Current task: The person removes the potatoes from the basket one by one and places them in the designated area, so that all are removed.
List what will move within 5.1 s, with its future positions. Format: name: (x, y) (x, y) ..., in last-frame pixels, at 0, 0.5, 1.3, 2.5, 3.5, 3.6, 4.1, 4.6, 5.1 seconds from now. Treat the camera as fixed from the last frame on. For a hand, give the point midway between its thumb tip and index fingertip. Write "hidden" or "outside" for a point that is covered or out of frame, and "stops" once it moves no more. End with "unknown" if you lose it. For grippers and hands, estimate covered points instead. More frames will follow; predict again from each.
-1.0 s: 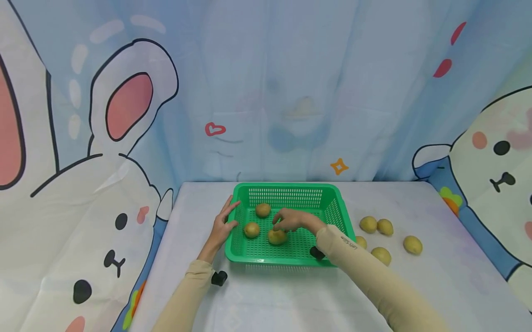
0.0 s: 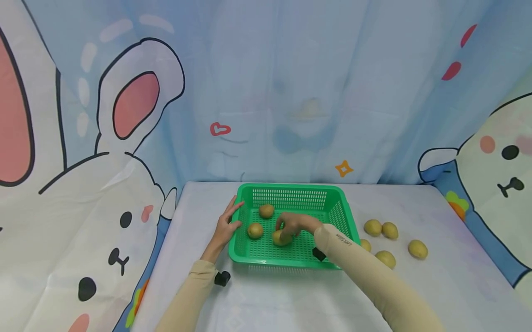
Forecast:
large oblong yellow potato: (281, 238) (295, 230) (319, 230) (387, 249) (402, 270) (402, 271) (405, 276) (404, 281) (401, 280)
right hand: (292, 231) (306, 225) (331, 225) (398, 242) (413, 262) (414, 263) (415, 266) (414, 272) (409, 270)

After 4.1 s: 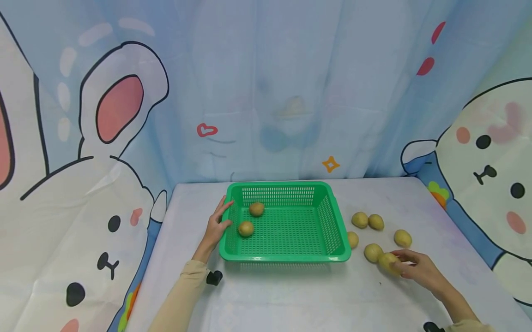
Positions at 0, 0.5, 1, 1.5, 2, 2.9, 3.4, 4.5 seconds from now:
right hand: (400, 254) (399, 260) (395, 258) (398, 245) (377, 225) (329, 205) (298, 204) (269, 207)

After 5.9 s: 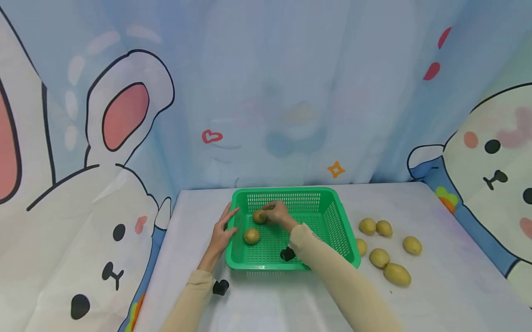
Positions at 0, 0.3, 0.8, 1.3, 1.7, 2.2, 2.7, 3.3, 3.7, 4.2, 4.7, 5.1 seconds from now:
brownish potato: (260, 217) (258, 220) (270, 216) (291, 209) (330, 207) (379, 222) (405, 236) (404, 239) (397, 241) (394, 245) stops
right hand: (277, 210) (274, 213) (286, 209) (308, 203) (346, 203) (394, 216) (420, 230) (419, 233) (412, 235) (406, 237) (408, 229) (395, 220)

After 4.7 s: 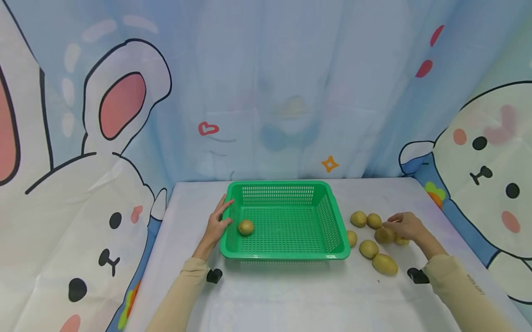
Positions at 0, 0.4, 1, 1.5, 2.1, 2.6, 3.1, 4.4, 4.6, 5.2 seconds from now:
small round yellow potato: (246, 227) (246, 227) (246, 227) (246, 227) (246, 227) (246, 227) (246, 227) (285, 213) (297, 210) (347, 213)
right hand: (397, 222) (385, 213) (343, 195) (301, 197) (271, 204) (260, 212) (259, 219) (298, 207) (309, 203) (357, 207)

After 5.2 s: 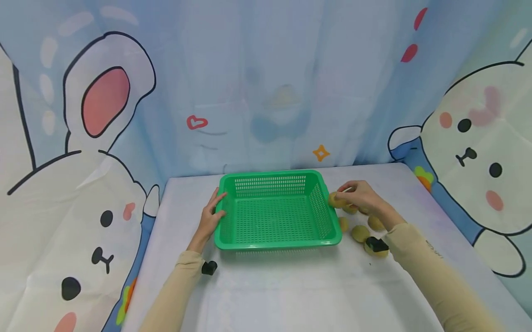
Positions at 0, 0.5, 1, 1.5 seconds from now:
small round yellow potato: (338, 199) (389, 219) (413, 242) (413, 248)
right hand: (348, 194) (399, 211) (426, 235) (427, 240)

